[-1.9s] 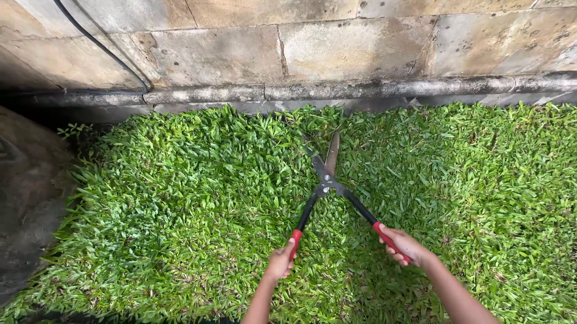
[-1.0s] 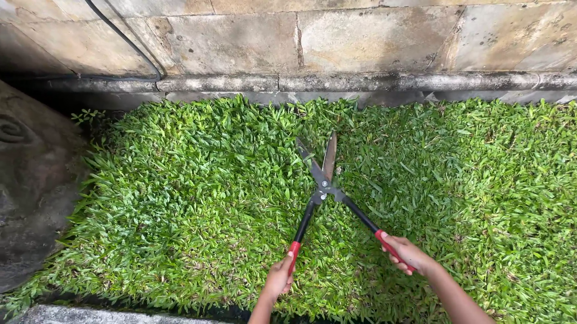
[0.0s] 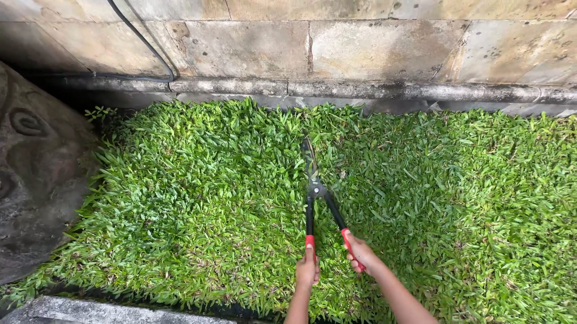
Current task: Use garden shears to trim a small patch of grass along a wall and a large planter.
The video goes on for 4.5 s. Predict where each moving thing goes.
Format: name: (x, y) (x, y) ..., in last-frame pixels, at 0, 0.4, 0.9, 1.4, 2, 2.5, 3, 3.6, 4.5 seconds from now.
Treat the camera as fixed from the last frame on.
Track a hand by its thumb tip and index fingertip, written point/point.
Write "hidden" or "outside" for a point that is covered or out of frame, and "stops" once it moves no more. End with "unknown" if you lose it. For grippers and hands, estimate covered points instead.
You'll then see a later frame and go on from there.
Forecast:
garden shears with red and black handles: (316, 187) (316, 195) (319, 222) (324, 233) (311, 242) (312, 236) (306, 223) (298, 217) (295, 198)
left hand: (309, 245)/(317, 258) (308, 262)/(315, 278) (310, 282)/(320, 300) (312, 288)/(320, 307) (276, 309)/outside (286, 309)/outside (274, 286)/(278, 305) (257, 271)/(257, 291) (261, 251)/(262, 270)
right hand: (347, 229)/(346, 246) (348, 249)/(347, 267) (351, 272)/(352, 294) (353, 284)/(354, 304) (366, 293)/(371, 313) (366, 288)/(370, 308) (359, 267)/(362, 285) (355, 255)/(360, 273) (346, 234)/(350, 252)

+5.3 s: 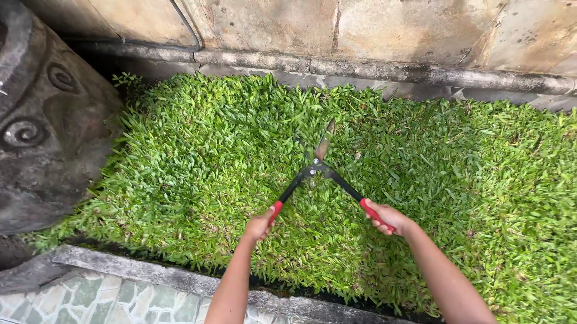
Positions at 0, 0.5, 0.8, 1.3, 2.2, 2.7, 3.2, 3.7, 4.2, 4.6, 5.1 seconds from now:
garden shears with red and black handles: (315, 167) (311, 149) (314, 153) (316, 151) (342, 147) (342, 151) (365, 155) (367, 146) (355, 171) (335, 194) (333, 185)
left hand: (275, 206)/(274, 225) (291, 197)/(292, 216) (283, 195)/(283, 213) (289, 190)/(290, 208) (303, 180)/(300, 199) (328, 199)/(331, 215) (314, 185)/(308, 202) (346, 196)/(343, 214) (309, 211)/(303, 226) (283, 232)/(280, 248) (295, 230)/(294, 247)
right hand: (368, 198)/(370, 216) (352, 186)/(352, 203) (354, 186)/(353, 204) (355, 181)/(355, 199) (383, 183)/(381, 200) (371, 190)/(368, 207) (414, 200)/(410, 219) (391, 198)/(383, 213) (385, 230)/(375, 245) (389, 239)/(388, 258) (363, 239)/(356, 255)

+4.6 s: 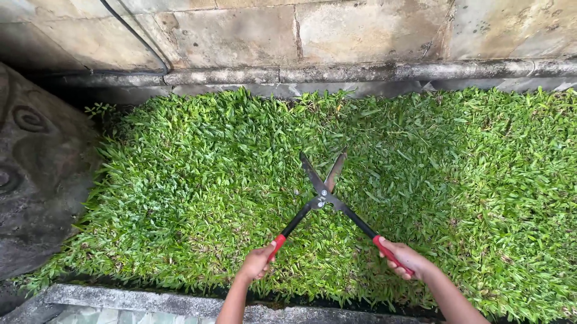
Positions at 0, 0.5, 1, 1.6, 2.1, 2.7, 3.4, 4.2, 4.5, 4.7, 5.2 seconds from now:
garden shears with red and black handles: (323, 198) (320, 189) (335, 200) (344, 190) (345, 202) (353, 197) (359, 176) (344, 183) (311, 219) (306, 219) (302, 210)
left hand: (275, 242)/(273, 259) (287, 239)/(289, 256) (290, 248)/(289, 263) (325, 250)/(326, 266) (305, 251)/(305, 269) (325, 252)/(328, 268) (336, 224)/(338, 241) (310, 238)/(311, 252) (264, 274)/(264, 290) (263, 277)/(266, 293) (286, 278)/(294, 291)
right hand: (380, 237)/(381, 256) (354, 240)/(350, 257) (386, 252)/(383, 271) (374, 249)/(367, 265) (387, 259)/(381, 277) (387, 254)/(379, 272) (388, 226)/(381, 241) (393, 231)/(390, 249) (373, 260)/(374, 275) (362, 264)/(361, 280) (334, 266)/(329, 280)

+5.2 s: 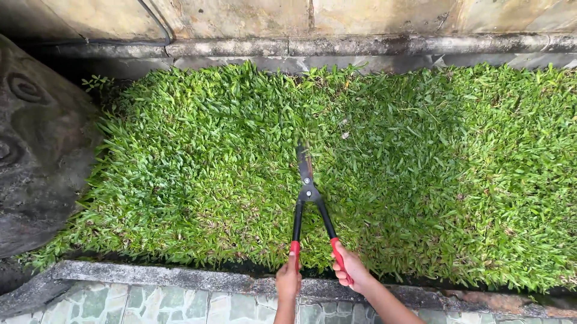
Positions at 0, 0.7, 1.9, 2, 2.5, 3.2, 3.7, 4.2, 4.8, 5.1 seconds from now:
garden shears with red and black handles: (307, 188) (311, 175) (314, 162) (315, 168) (310, 154) (304, 145) (295, 137) (295, 149) (315, 220) (314, 237)
left hand: (292, 254)/(300, 267) (306, 239)/(313, 252) (291, 220)/(296, 234) (280, 218)/(283, 233) (292, 213)/(296, 227) (273, 192)/(277, 208) (268, 183)/(273, 198) (289, 206)/(295, 220) (277, 286)/(281, 302) (274, 296)/(279, 313)
right hand: (340, 242)/(335, 255) (349, 222)/(345, 238) (364, 197)/(364, 215) (370, 198)/(371, 216) (360, 188)/(361, 205) (356, 170)/(357, 188) (339, 162)/(341, 179) (324, 190)/(322, 208) (376, 263)/(380, 283) (374, 277)/(381, 296)

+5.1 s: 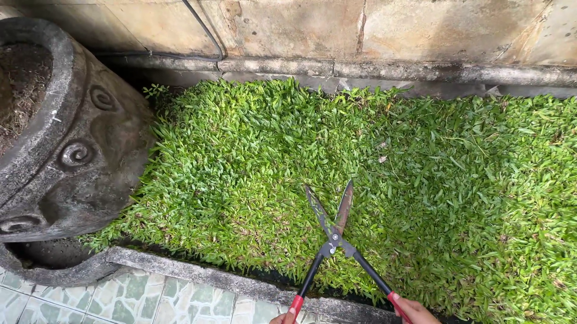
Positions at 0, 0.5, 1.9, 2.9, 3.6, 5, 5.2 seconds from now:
garden shears with red and black handles: (334, 243) (329, 213) (321, 174) (314, 152) (315, 134) (331, 203) (325, 219)
left hand: (289, 295)/(292, 313) (310, 281)/(316, 296) (308, 233)/(311, 248) (311, 211)/(316, 222) (295, 188)/(301, 202) (290, 267)/(291, 281) (272, 273)/(273, 288)
right hand: (392, 293)/(397, 313) (377, 265)/(375, 284) (361, 217)/(360, 235) (352, 191)/(352, 209) (359, 169)/(358, 187) (393, 247)/(397, 268) (396, 257)/(400, 279)

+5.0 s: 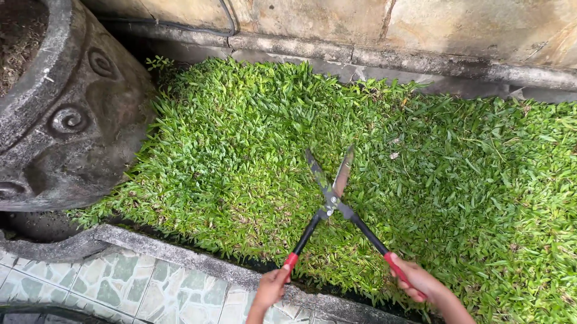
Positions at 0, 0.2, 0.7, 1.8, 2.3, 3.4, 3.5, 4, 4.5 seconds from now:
garden shears with red and black handles: (332, 206) (325, 222) (314, 212) (314, 179) (307, 165) (300, 133) (299, 135) (300, 154) (318, 212)
left hand: (287, 269)/(288, 282) (268, 274)/(269, 288) (295, 280)/(302, 297) (309, 244)/(315, 258) (296, 221)/(302, 236) (292, 185)/(298, 201) (292, 186)/(298, 202) (291, 212)/(298, 226) (270, 268)/(273, 285)
right hand: (392, 254)/(395, 276) (394, 265)/(397, 286) (356, 264)/(356, 286) (353, 225)/(353, 244) (347, 204)/(346, 222) (330, 170)/(327, 188) (328, 171)/(326, 189) (328, 196)/(327, 216) (372, 255)/(377, 276)

